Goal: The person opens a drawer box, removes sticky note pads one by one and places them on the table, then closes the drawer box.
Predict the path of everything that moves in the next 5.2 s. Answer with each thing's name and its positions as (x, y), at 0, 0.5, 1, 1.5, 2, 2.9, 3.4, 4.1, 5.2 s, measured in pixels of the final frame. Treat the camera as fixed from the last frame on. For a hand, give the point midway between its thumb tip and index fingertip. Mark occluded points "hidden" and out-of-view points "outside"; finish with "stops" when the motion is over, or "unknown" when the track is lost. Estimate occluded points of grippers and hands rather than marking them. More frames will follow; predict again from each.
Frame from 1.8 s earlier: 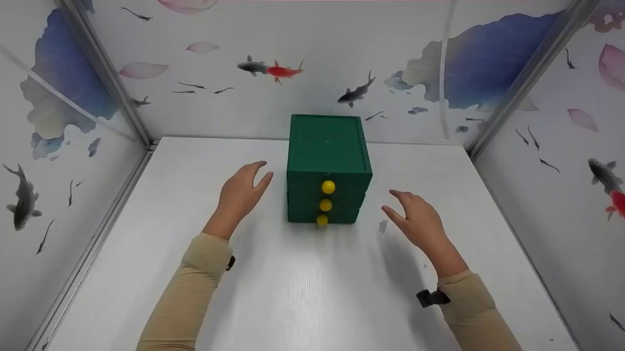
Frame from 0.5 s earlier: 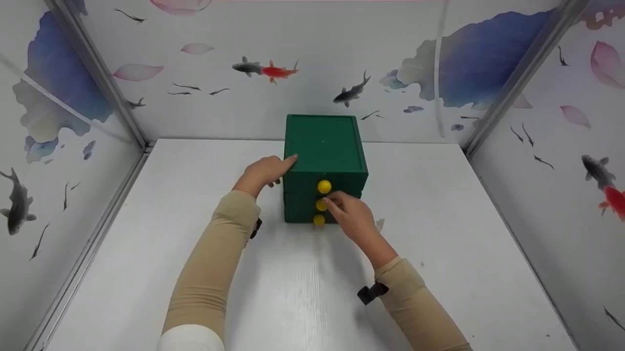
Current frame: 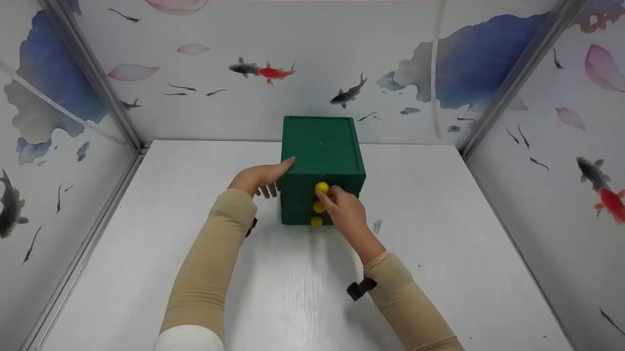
green drawer with yellow knob: (322, 185) (322, 185) (322, 190) (322, 193) (322, 197) (322, 203) (322, 205) (322, 210) (321, 216)
right hand: (327, 197) (326, 196) (327, 202) (326, 209) (327, 217) (329, 229) (330, 233) (328, 244) (327, 259)

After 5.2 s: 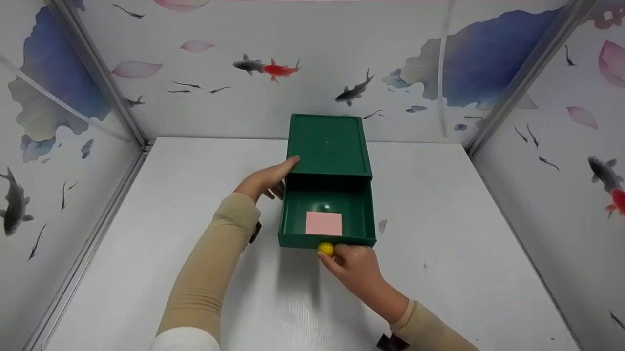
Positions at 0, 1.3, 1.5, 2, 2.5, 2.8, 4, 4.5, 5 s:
pink sticky note pad: (323, 223) (323, 223) (323, 223) (323, 223) (323, 223) (323, 223) (325, 224) (327, 224) (336, 212)
right hand: (332, 259) (346, 262) (352, 249) (346, 215) (334, 204) (332, 207) (332, 219) (339, 225) (349, 205)

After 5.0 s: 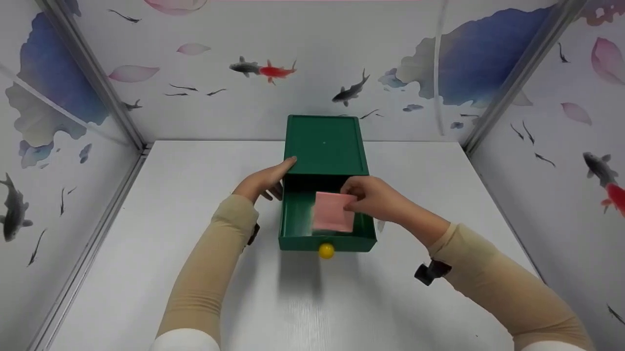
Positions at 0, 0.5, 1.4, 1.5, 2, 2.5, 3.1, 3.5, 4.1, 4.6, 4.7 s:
pink sticky note pad: (334, 212) (363, 187) (405, 179) (405, 181) (401, 182) (391, 188) (384, 195) (383, 198) stops
right hand: (347, 204) (374, 177) (415, 170) (414, 172) (407, 180) (403, 182) (396, 193) (394, 197) (395, 203) stops

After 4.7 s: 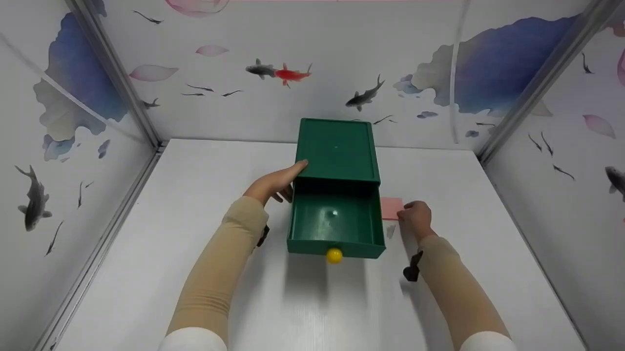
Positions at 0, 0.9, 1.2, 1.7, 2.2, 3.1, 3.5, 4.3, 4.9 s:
green drawer with yellow knob: (336, 221) (336, 221) (336, 221) (336, 221) (336, 221) (335, 221) (334, 216) (334, 205) (334, 200)
right hand: (406, 212) (407, 210) (403, 212) (395, 221) (387, 237) (378, 249) (376, 240) (373, 219) (373, 209)

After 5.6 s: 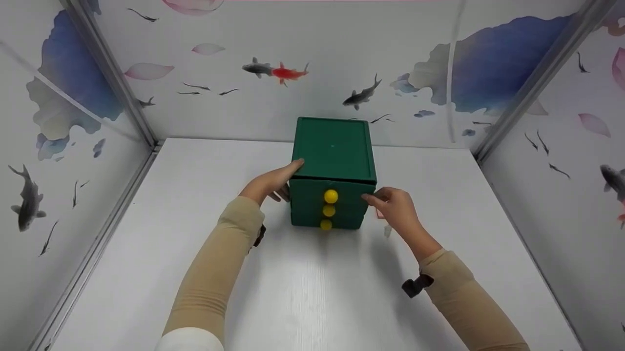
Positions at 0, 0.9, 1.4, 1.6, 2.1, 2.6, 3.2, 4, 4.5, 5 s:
right hand: (369, 200) (370, 197) (370, 198) (370, 201) (352, 212) (339, 216) (332, 215) (332, 221) (333, 231) (332, 238)

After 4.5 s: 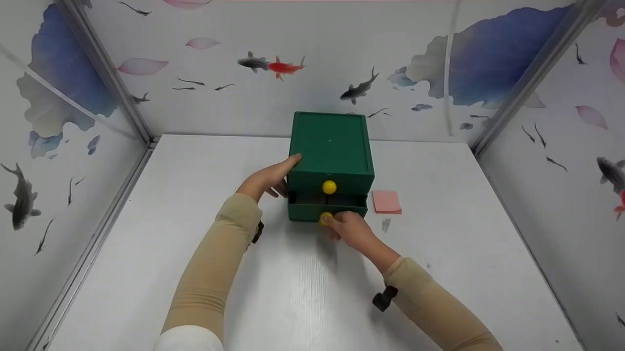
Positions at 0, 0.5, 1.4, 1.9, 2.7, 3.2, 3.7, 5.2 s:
green drawer with yellow knob: (327, 210) (327, 213) (328, 218) (327, 221) (327, 226) stops
right hand: (331, 226) (330, 233) (330, 247) (329, 253) (330, 262) (331, 265) (333, 275) (342, 228)

